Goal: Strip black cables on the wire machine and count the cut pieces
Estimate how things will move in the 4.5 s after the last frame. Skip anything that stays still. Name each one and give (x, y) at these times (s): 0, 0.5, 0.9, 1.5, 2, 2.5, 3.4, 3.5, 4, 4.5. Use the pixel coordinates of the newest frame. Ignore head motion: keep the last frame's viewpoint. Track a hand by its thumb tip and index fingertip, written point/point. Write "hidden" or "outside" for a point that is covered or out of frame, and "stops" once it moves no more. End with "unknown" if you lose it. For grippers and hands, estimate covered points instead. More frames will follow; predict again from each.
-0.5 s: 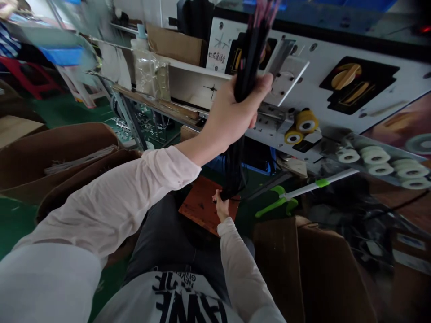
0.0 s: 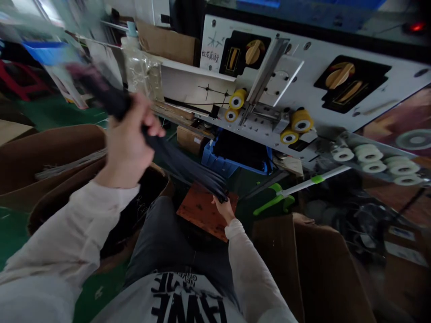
bundle of black cables: (162, 151) (171, 243) (202, 227) (198, 212) (176, 192) (154, 199) (143, 201) (138, 196) (170, 203) (181, 214)
small bunch of black cables: hidden hidden hidden hidden (183, 103) (183, 103) (182, 100) (179, 105) (182, 209) hidden
left hand: (139, 95)/(145, 106) (123, 209)/(127, 205) (221, 225)/(219, 222) (208, 220)/(208, 225) (183, 198)/(188, 207) (162, 203)/(169, 211) (153, 204)/(160, 209) (149, 199)/(156, 205) (180, 205)/(187, 208) (190, 216)/(198, 219)
right hand: (213, 195)/(214, 202) (220, 223)/(221, 229) (219, 215)/(218, 219) (202, 205)/(200, 188) (197, 165)/(196, 155) (192, 123)/(200, 119) (203, 98)/(201, 102) (194, 111)/(190, 110) (177, 193)/(175, 199) (195, 195)/(195, 175)

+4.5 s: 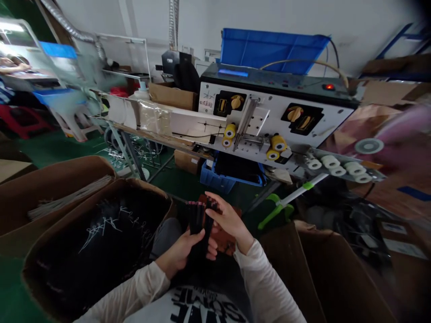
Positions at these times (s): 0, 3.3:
bundle of black cables: (198, 229) (114, 257)
left hand: (206, 230)/(212, 232) (130, 269)/(135, 268)
right hand: (208, 210)/(205, 193) (255, 279)/(254, 287)

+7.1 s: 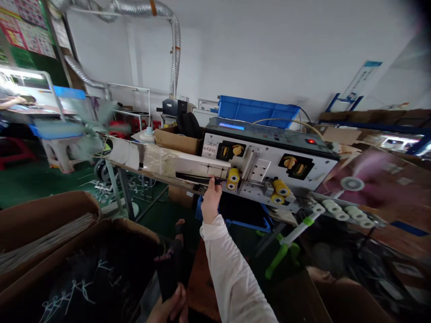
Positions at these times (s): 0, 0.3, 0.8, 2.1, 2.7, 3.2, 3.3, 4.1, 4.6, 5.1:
bundle of black cables: (168, 280) (152, 272) (194, 277) (193, 276) (198, 284) (199, 285) (199, 284) (193, 285) (186, 289) (178, 285)
small bunch of black cables: (194, 178) (191, 244) (216, 283) (212, 287) hidden hidden hidden hidden hidden hidden
left hand: (181, 286)/(183, 301) (167, 272)/(170, 281) (208, 278)/(211, 280) (209, 278)/(210, 282) (211, 287)/(212, 292) (210, 293)/(213, 297) (210, 293)/(213, 294) (206, 293)/(209, 296) (199, 299)/(201, 304) (191, 298)/(194, 302)
right hand: (213, 178)/(209, 177) (200, 248)/(190, 259) (210, 258)/(207, 265) (207, 264)/(207, 272) (205, 268)/(202, 261) (206, 266)/(200, 248) (205, 267)/(202, 242) (202, 257)/(199, 237) (213, 185)/(213, 187) (216, 186)/(216, 187)

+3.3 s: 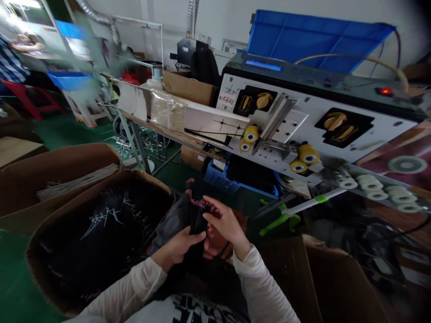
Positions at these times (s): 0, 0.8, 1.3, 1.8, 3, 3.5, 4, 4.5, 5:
bundle of black cables: (198, 226) (192, 225) (186, 227) (179, 223) (177, 224) (174, 221) (176, 217) (183, 226) (183, 224)
small bunch of black cables: hidden (204, 136) (204, 136) (204, 136) (203, 136) (204, 137) (191, 228) hidden hidden
left hand: (206, 233)/(209, 235) (203, 233)/(205, 235) (196, 236)/(198, 239) (189, 233)/(192, 237) (187, 232)/(191, 234) (184, 229)/(189, 230) (184, 222)/(184, 227) (191, 227)/(196, 226) (190, 228)/(195, 229)
right hand: (205, 215)/(204, 196) (203, 207)/(202, 191) (223, 143)/(223, 146) (227, 144)/(227, 147) (224, 140)/(224, 139) (222, 142)/(218, 139) (185, 221)/(184, 228) (193, 207)/(189, 200) (191, 211)/(189, 200)

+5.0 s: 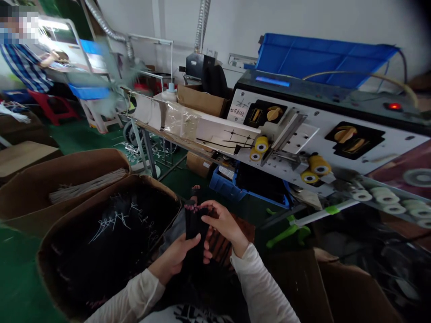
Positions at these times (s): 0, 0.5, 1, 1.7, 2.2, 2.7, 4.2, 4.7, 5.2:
bundle of black cables: (195, 231) (191, 229) (187, 226) (189, 226) (195, 231) (192, 227) (222, 243) (265, 199) (284, 184)
small bunch of black cables: hidden (216, 144) (216, 145) (204, 238) hidden hidden hidden hidden hidden
left hand: (202, 236)/(206, 237) (200, 236)/(203, 236) (196, 236)/(200, 235) (199, 232)/(200, 231) (204, 235)/(205, 232) (202, 236)/(205, 234) (235, 255)/(234, 248) (305, 171)/(306, 171) (343, 134)/(357, 138)
right hand: (202, 218)/(200, 207) (231, 164)/(232, 159) (241, 147)/(237, 145) (203, 228)/(198, 229) (204, 213)/(205, 193) (208, 198)/(210, 184) (241, 225)/(242, 204) (253, 234)/(266, 192) (234, 218)/(238, 205)

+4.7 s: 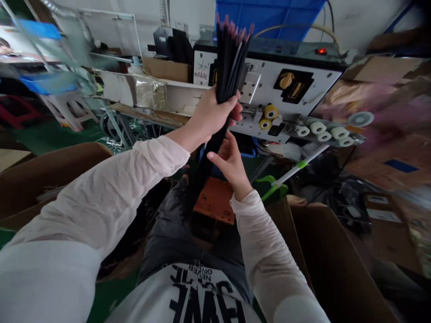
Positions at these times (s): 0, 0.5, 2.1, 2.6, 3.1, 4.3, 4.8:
bundle of black cables: (217, 130) (236, 122) (207, 121) (158, 156) (186, 220) (207, 178) (213, 125)
left hand: (238, 98)/(240, 99) (260, 65)/(265, 63) (217, 102)/(217, 101) (167, 122)/(164, 123) unknown
right hand: (209, 155)/(221, 129) (208, 165)/(212, 157) (216, 189)/(217, 191) (219, 194)/(217, 191) (230, 202)/(230, 207) (214, 177)/(225, 159) (179, 181)/(181, 178)

